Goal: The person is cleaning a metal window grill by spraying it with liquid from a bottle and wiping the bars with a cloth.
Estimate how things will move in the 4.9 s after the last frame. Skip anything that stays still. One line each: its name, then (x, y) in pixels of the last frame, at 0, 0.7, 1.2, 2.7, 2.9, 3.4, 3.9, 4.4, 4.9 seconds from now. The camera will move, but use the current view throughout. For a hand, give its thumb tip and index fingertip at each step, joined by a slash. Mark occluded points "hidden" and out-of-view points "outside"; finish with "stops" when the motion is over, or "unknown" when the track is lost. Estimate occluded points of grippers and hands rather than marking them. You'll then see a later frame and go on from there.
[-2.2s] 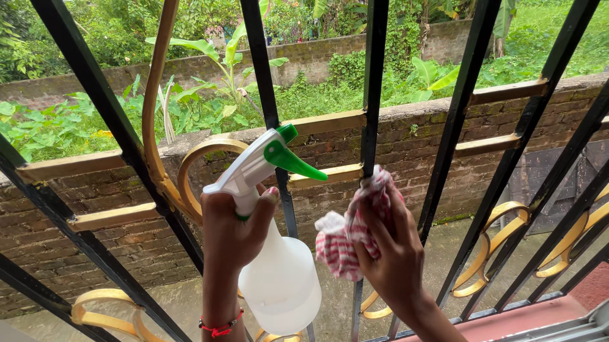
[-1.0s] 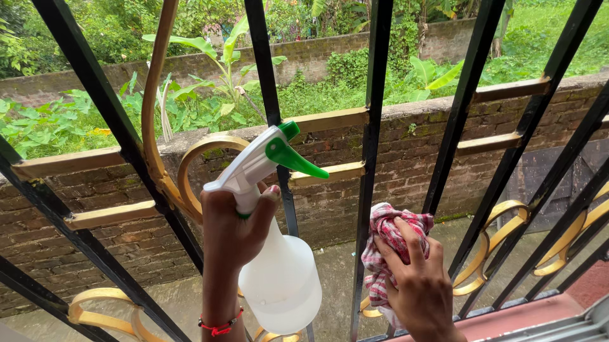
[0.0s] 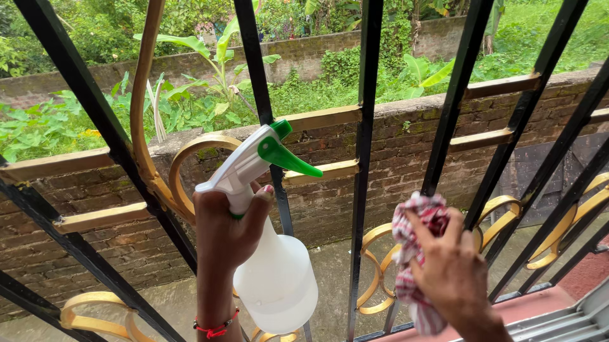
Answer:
red and white checked cloth: (421, 247) (423, 222) (435, 269) (429, 249) (420, 272) (429, 237) (422, 194) (362, 189) (403, 156)
right hand: (414, 259)/(413, 215) (416, 234)/(416, 184) (428, 288)/(429, 239) (409, 270)/(451, 219) (418, 291)/(426, 240) (420, 271)/(431, 223) (408, 208)/(469, 178) (348, 220)/(343, 189) (378, 196)/(392, 166)

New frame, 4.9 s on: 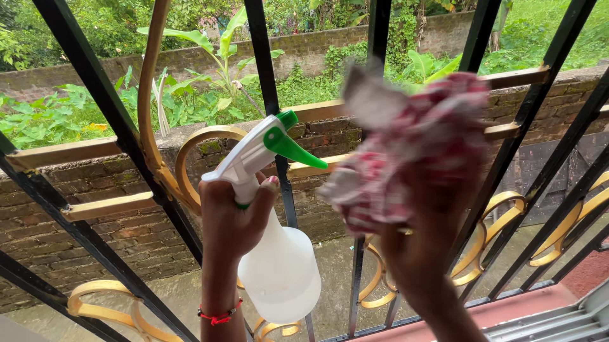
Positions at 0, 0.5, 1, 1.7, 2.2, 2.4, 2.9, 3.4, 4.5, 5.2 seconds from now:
red and white checked cloth: (407, 150) (370, 208) (361, 197) (359, 241) (356, 240) (352, 257) (351, 251) (360, 269) (423, 224) (377, 197)
right hand: (382, 190)/(396, 160) (364, 240)/(367, 201) (359, 235)/(346, 203) (352, 267)/(358, 214) (351, 250)/(365, 214) (345, 261)/(358, 228) (348, 252)/(362, 217) (363, 266)/(370, 233) (429, 248)/(439, 218) (377, 225)/(385, 207)

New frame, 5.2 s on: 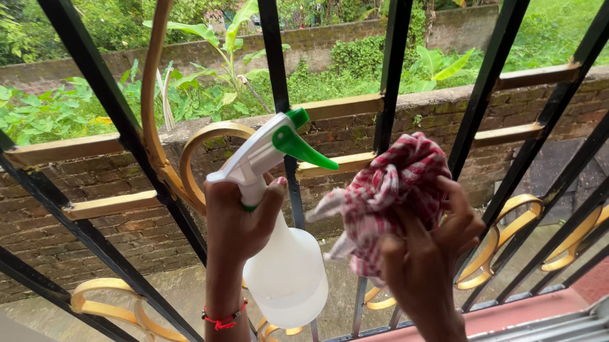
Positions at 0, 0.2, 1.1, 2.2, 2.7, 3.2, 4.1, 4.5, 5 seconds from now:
red and white checked cloth: (388, 198) (380, 203) (382, 199) (376, 178) (373, 238) (391, 164) (379, 235) (390, 166) (382, 174)
right hand: (388, 227)/(396, 208) (382, 206)/(396, 199) (341, 216)/(407, 198) (353, 186)/(364, 160) (370, 266)/(365, 227) (359, 177)/(385, 145) (366, 265)/(365, 221) (352, 179)/(386, 144) (358, 178)/(379, 157)

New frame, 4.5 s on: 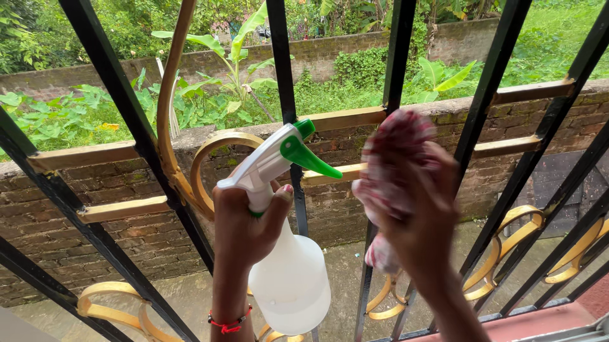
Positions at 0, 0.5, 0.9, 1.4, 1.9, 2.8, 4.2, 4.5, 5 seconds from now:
red and white checked cloth: (396, 173) (387, 181) (393, 189) (391, 172) (431, 158) (427, 174) (385, 170) (384, 196) (405, 168)
right hand: (359, 185)/(392, 152) (364, 184)/(385, 164) (378, 186)/(403, 172) (366, 179)/(387, 161) (404, 161)/(428, 145) (393, 180)/(421, 161) (360, 185)/(374, 150) (361, 217)/(379, 186) (368, 187)/(396, 158)

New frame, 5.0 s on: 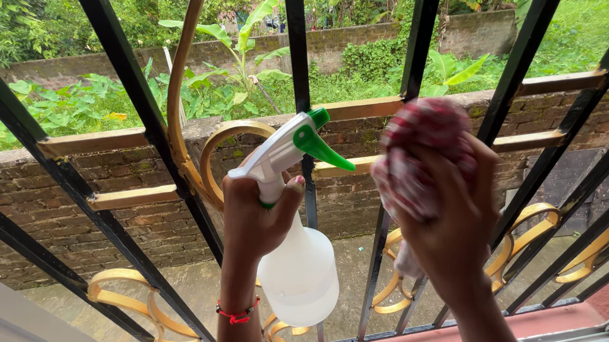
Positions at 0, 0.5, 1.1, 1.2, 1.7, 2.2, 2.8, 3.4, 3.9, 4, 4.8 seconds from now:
red and white checked cloth: (422, 163) (392, 215) (399, 173) (394, 185) (405, 204) (391, 187) (415, 190) (394, 183) (411, 189) (414, 170) (389, 205)
right hand: (382, 182)/(413, 153) (372, 234)/(387, 200) (365, 188)/(392, 150) (369, 205)/(390, 166) (382, 227)/(405, 186) (365, 201)/(386, 164) (389, 217)/(413, 178) (367, 208)/(383, 162) (381, 205)/(405, 174) (380, 186)/(407, 157) (368, 226)/(383, 191)

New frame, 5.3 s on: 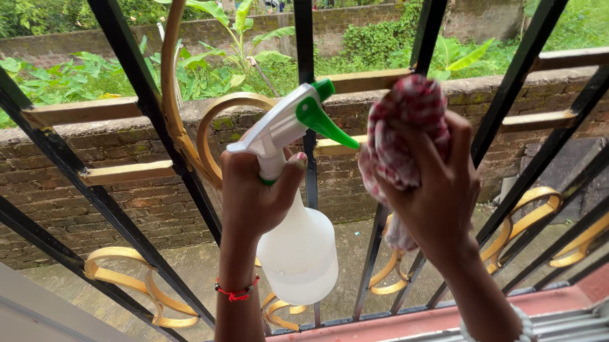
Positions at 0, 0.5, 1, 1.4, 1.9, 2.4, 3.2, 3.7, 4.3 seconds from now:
red and white checked cloth: (403, 144) (394, 189) (409, 136) (400, 169) (421, 166) (401, 162) (405, 139) (398, 172) (419, 175)
right hand: (369, 162)/(395, 123) (371, 214)/(389, 173) (380, 161)/(409, 113) (375, 191)/(393, 150) (388, 194)/(414, 152) (375, 187)/(392, 141) (371, 164)/(396, 120) (376, 196)/(392, 154) (396, 203)/(418, 158)

